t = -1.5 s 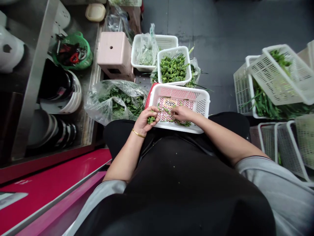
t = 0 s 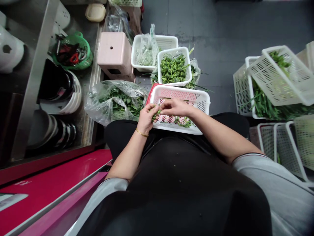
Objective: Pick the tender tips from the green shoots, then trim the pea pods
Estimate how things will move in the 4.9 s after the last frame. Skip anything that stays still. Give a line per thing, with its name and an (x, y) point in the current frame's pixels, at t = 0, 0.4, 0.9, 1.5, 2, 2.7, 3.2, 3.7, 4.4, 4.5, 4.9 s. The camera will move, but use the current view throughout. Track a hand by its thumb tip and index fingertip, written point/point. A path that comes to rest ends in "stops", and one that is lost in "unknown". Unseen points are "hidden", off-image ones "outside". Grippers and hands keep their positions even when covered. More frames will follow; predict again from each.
handful of tender green tips: (155, 116) (148, 117) (157, 120) (155, 122) (152, 123) (160, 114) (155, 117) (159, 119) (159, 117) (159, 117) (161, 116)
left hand: (159, 107)/(156, 107) (150, 107)/(149, 111) (164, 112)/(164, 114) (175, 133)/(175, 135) (154, 111)/(155, 118) (168, 104)/(166, 106) (162, 109)/(160, 109) (167, 110)/(165, 111) (165, 108)/(164, 108) (165, 108)/(165, 108) (167, 109)/(166, 107)
right hand: (163, 109)/(163, 110) (166, 108)/(166, 108) (174, 104)/(173, 104) (174, 131)/(176, 131) (184, 125)/(186, 127) (179, 113)/(178, 112) (187, 116)/(184, 116) (182, 113)/(179, 112) (183, 108)/(181, 106) (182, 108)/(181, 107) (181, 99)/(182, 101)

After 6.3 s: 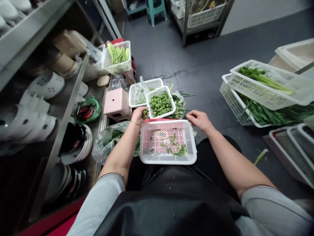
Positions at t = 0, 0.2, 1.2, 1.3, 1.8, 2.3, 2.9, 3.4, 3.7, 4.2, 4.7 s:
shallow white perforated basket: (168, 142) (172, 141) (147, 156) (149, 163) (148, 166) (151, 153) (158, 134) (160, 133) (158, 138) (152, 136) (146, 133)
small white basket of green tips: (160, 103) (160, 103) (160, 103) (160, 103) (160, 103) (160, 103) (160, 103) (161, 101) (169, 90) (166, 101) (162, 117)
handful of tender green tips: (145, 114) (154, 100) hidden hidden hidden hidden hidden hidden hidden hidden hidden
left hand: (148, 108)/(146, 108) (156, 93)/(154, 95) (126, 161)/(124, 151) (130, 165)/(130, 158) (125, 166)/(125, 162) (121, 149)/(120, 149) (137, 129)/(136, 130) (142, 124)/(141, 125) (143, 127)/(141, 128) unknown
right hand: (188, 117)/(187, 118) (185, 119)/(184, 121) (180, 169)/(171, 162) (182, 176)/(171, 173) (186, 181)/(175, 181) (184, 141)/(192, 117) (183, 108)/(184, 107) (171, 107)/(173, 106) (183, 101)/(184, 98) unknown

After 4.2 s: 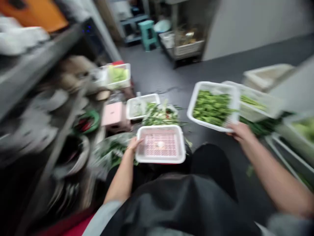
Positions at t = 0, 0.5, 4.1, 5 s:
shallow white perforated basket: (149, 144) (143, 144) hidden hidden
small white basket of green tips: (162, 114) (160, 127) (103, 113) (103, 113)
large white basket of pea pods: (143, 106) (143, 106) (150, 113) (152, 150)
clear plastic bag of pea pods: (137, 107) (137, 107) (132, 111) (136, 153)

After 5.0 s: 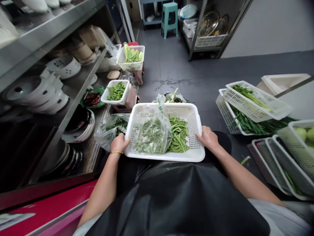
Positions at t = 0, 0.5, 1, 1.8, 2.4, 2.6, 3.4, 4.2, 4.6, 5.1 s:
large white basket of pea pods: (165, 132) (164, 130) (163, 120) (141, 137) (165, 125) stops
clear plastic bag of pea pods: (151, 130) (151, 130) (145, 122) (123, 138) (151, 124) (152, 125) (146, 129) stops
left hand: (130, 139)/(126, 140) (128, 140)/(124, 142) (119, 134)/(115, 134) (91, 161)/(86, 159) (126, 131)/(125, 129) (146, 134)/(139, 117) (139, 155)/(142, 158) (138, 146)/(135, 150) (137, 155)/(130, 139) (135, 154)/(130, 141)
right hand: (197, 132)/(201, 129) (196, 129)/(199, 124) (199, 112)/(200, 108) (182, 121)/(180, 116) (194, 117)/(196, 114) (165, 115)/(170, 105) (151, 128)/(145, 118) (155, 127)/(156, 128) (141, 139)/(138, 130) (149, 128)/(146, 126)

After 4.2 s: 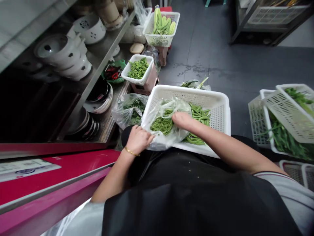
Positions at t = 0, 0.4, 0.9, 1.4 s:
left hand: (156, 136)/(151, 138) (152, 143)/(147, 126) (150, 142)/(147, 127) (162, 131)/(150, 107)
right hand: (176, 119)/(176, 120) (157, 128)/(156, 118) (169, 118)/(166, 116) (173, 111)/(169, 110)

